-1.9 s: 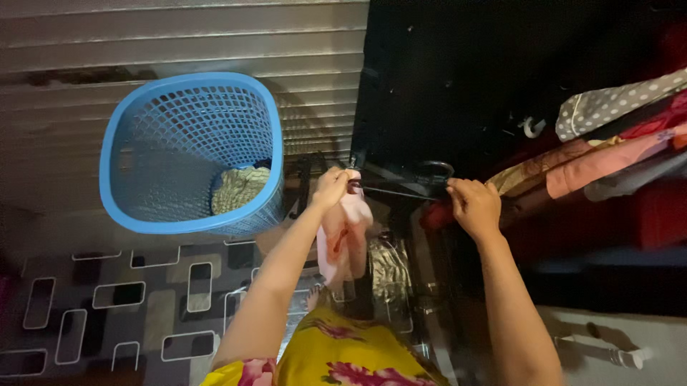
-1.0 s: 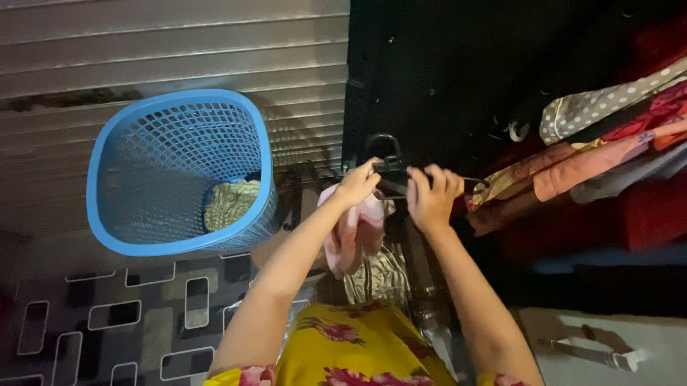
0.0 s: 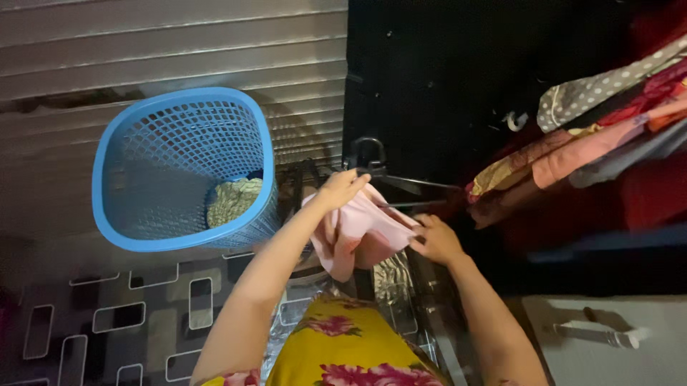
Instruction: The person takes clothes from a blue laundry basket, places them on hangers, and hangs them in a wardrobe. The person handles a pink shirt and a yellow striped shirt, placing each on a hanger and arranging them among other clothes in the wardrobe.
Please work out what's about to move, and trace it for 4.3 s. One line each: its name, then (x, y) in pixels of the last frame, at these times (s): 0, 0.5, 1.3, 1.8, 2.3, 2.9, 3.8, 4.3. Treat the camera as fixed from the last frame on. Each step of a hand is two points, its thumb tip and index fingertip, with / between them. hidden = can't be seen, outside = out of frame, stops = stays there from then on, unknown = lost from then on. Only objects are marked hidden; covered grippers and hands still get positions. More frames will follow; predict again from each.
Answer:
pink shirt: (360, 231) (380, 236) (389, 232) (391, 233) (394, 242) (413, 251) (421, 240) (435, 251)
black plastic hanger: (376, 177) (380, 188) (384, 195) (408, 196) (405, 190) (441, 194) (458, 200) (458, 197)
left hand: (368, 177)/(356, 182) (370, 194)/(365, 196) (378, 199)/(372, 193) (401, 202)/(390, 203) (396, 193)/(380, 195) (380, 208)/(376, 180) (366, 169)/(380, 164) (418, 190)/(424, 180)
right hand: (410, 241)/(411, 230) (451, 232)/(459, 223) (466, 218)/(474, 212) (407, 246)/(401, 233) (453, 234)/(454, 229) (458, 216)/(467, 218) (474, 223)/(479, 228) (476, 221)/(481, 228)

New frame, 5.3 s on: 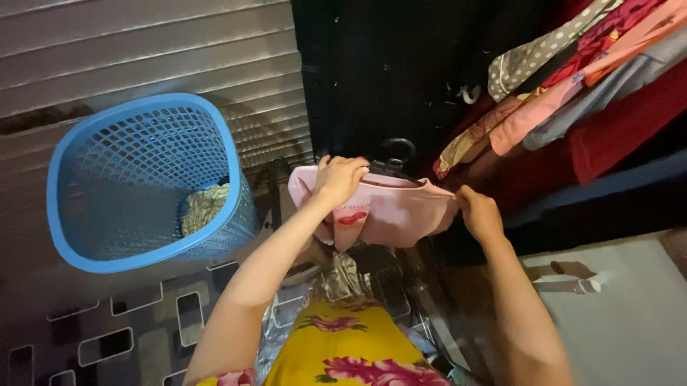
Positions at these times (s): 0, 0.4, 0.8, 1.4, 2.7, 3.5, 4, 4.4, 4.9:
black plastic hanger: (391, 169) (392, 166) (405, 177) (407, 171) (404, 172) (383, 175) (376, 160) (371, 165) (378, 170)
left hand: (365, 168)/(367, 165) (368, 168)/(370, 164) (384, 176)/(384, 173) (331, 173)/(334, 168) (333, 168)/(331, 166) (370, 178)/(367, 173) (363, 161)/(354, 153) (356, 167)/(355, 161) (365, 170)/(362, 164)
right hand: (460, 198)/(461, 197) (440, 199)/(450, 178) (414, 186)/(420, 180) (417, 181)/(420, 177) (410, 176)/(415, 174) (395, 179)/(404, 171) (445, 174)/(464, 163) (453, 164)/(445, 158) (410, 185)/(412, 168)

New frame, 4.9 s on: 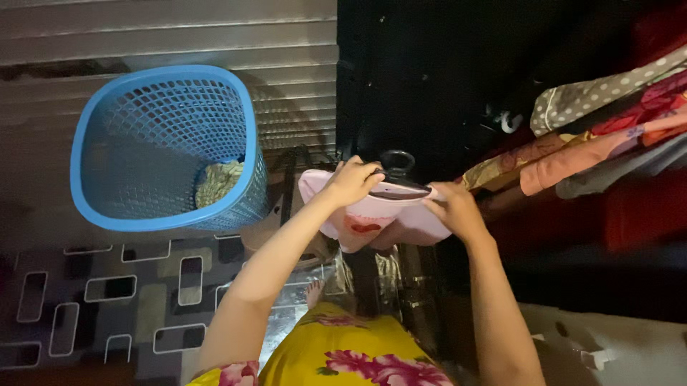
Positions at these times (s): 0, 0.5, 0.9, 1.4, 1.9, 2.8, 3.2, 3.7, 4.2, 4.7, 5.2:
pink shirt: (381, 217) (386, 219) (381, 216) (392, 222) (392, 220) (382, 212) (375, 221) (355, 213) (375, 229) (434, 264) (450, 270)
black plastic hanger: (395, 180) (422, 177) (425, 177) (424, 175) (417, 177) (422, 175) (398, 178) (363, 165) (389, 179) (460, 188) (504, 212)
left hand: (382, 178)/(381, 171) (349, 179)/(347, 163) (329, 159)/(325, 157) (358, 165)/(361, 146) (352, 159)/(356, 158) (311, 143)/(313, 146) (339, 169)/(340, 166) (351, 168)/(341, 167) (377, 179)/(375, 175) (453, 186)/(449, 171) (512, 245)/(506, 235)
right hand: (425, 202)/(430, 185) (437, 194)/(444, 186) (437, 198)/(443, 188) (440, 197)/(446, 188) (434, 199)/(440, 189) (434, 192)/(436, 189) (411, 193)/(417, 190) (418, 208)/(424, 191) (441, 230)/(444, 235) (500, 280)/(497, 285) (489, 284)/(486, 285)

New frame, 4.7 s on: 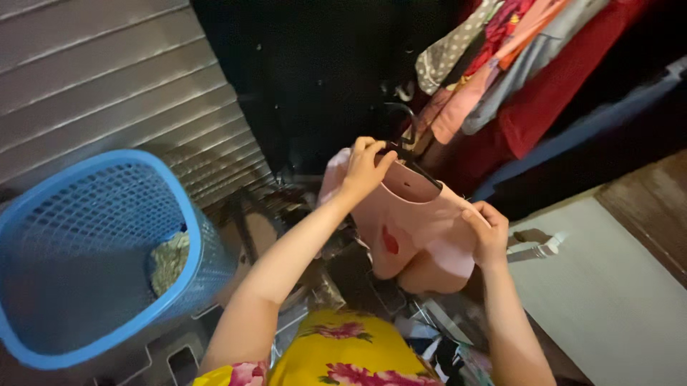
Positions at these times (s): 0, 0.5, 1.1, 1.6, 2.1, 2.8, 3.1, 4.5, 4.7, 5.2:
pink shirt: (410, 227) (424, 224) (401, 172) (421, 111) (426, 95) (425, 88) (439, 69) (477, 22) (491, 6) outside
black plastic hanger: (399, 153) (441, 155) (443, 89) (453, 28) (444, 28) outside outside outside outside outside
gray polka-dot garment: (449, 51) (449, 51) (449, 51) (449, 51) outside (501, 104) (496, 108) (503, 103) (507, 97) (527, 82)
left hand: (393, 154)/(384, 144) (460, 178)/(453, 174) (443, 105)/(439, 115) (452, 56)/(443, 68) (453, 60)/(446, 66) (470, 36)/(463, 49) outside/(472, 14) outside outside outside
right hand: (467, 212)/(467, 217) (459, 218)/(457, 220) (477, 120)/(475, 115) outside outside outside outside outside outside outside

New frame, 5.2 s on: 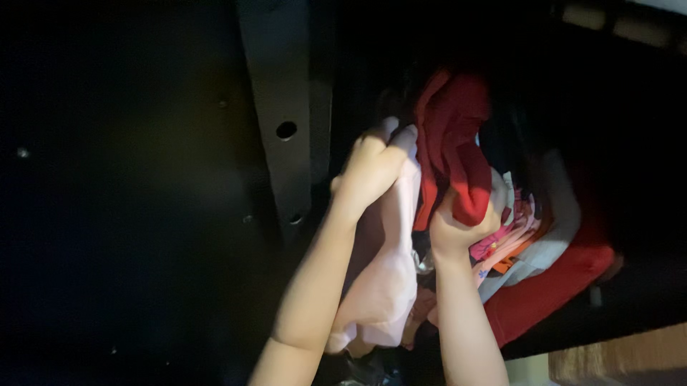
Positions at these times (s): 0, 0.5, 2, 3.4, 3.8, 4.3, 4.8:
pink shirt: (384, 252) (417, 237) (341, 288) (374, 232) (357, 249) (368, 220) (353, 305)
black plastic hanger: (404, 107) hidden (365, 177) (387, 111) hidden hidden hidden
red hoodie: (456, 139) (473, 119) (453, 164) (441, 158) (420, 162) (419, 176) (403, 158)
gray polka-dot garment: (423, 261) hidden (415, 262) (401, 272) (385, 284) (441, 200) (452, 195)
left hand: (410, 129)/(395, 120) (439, 68)/(418, 65) (367, 209)/(363, 213) (394, 145)/(380, 114) (355, 193)/(350, 163) (361, 228)/(365, 193) (398, 222)/(388, 182)
right hand: (457, 180)/(466, 174) (421, 187)/(437, 181) (456, 205)/(478, 204) (419, 210)/(461, 204) (402, 221)/(454, 199) (395, 244)/(436, 217) (419, 238)/(430, 216)

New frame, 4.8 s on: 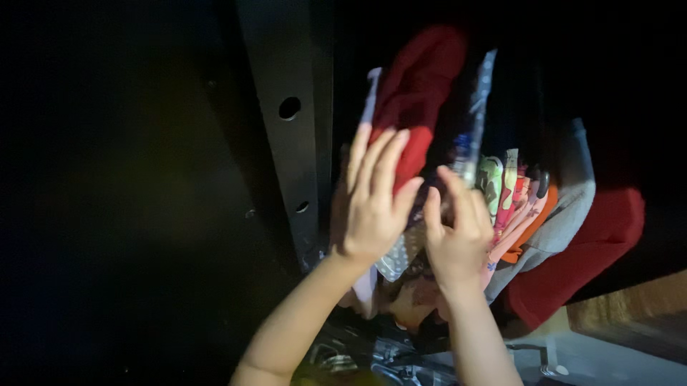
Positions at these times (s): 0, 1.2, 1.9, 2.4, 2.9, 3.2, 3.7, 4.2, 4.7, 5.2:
pink shirt: (363, 284) (372, 160) (371, 190) (357, 192) (348, 193) (348, 193) (370, 277) (375, 273) (379, 278) (379, 278)
red hoodie: (413, 107) (419, 104) (430, 128) (414, 126) (403, 120) (425, 92) (419, 92) (434, 81) (422, 93) (417, 84)
gray polka-dot garment: (472, 139) (487, 177) (487, 177) (487, 177) (477, 144) (489, 116) (475, 123) (474, 151) (452, 165) (428, 150)
blue patterned garment: (462, 145) (462, 145) (462, 145) (462, 145) (462, 145) (462, 145) (450, 158) (446, 172) (436, 139) (428, 124)
left hand: (412, 181)/(398, 139) (377, 157)/(367, 122) (366, 250)/(367, 228) (395, 235)/(408, 212) (399, 213)/(395, 217) (469, 195)/(478, 164) (403, 161)/(405, 115) (421, 155)/(433, 122) (433, 169)/(434, 159) (417, 173)/(432, 152)
right hand: (435, 194)/(448, 169) (401, 148)/(414, 131) (401, 224)/(403, 216) (382, 248)/(384, 227) (445, 219)/(466, 193) (444, 196)/(486, 165) (437, 164)/(446, 141) (463, 217)/(470, 192) (452, 201)/(494, 167) (434, 163)/(440, 139)

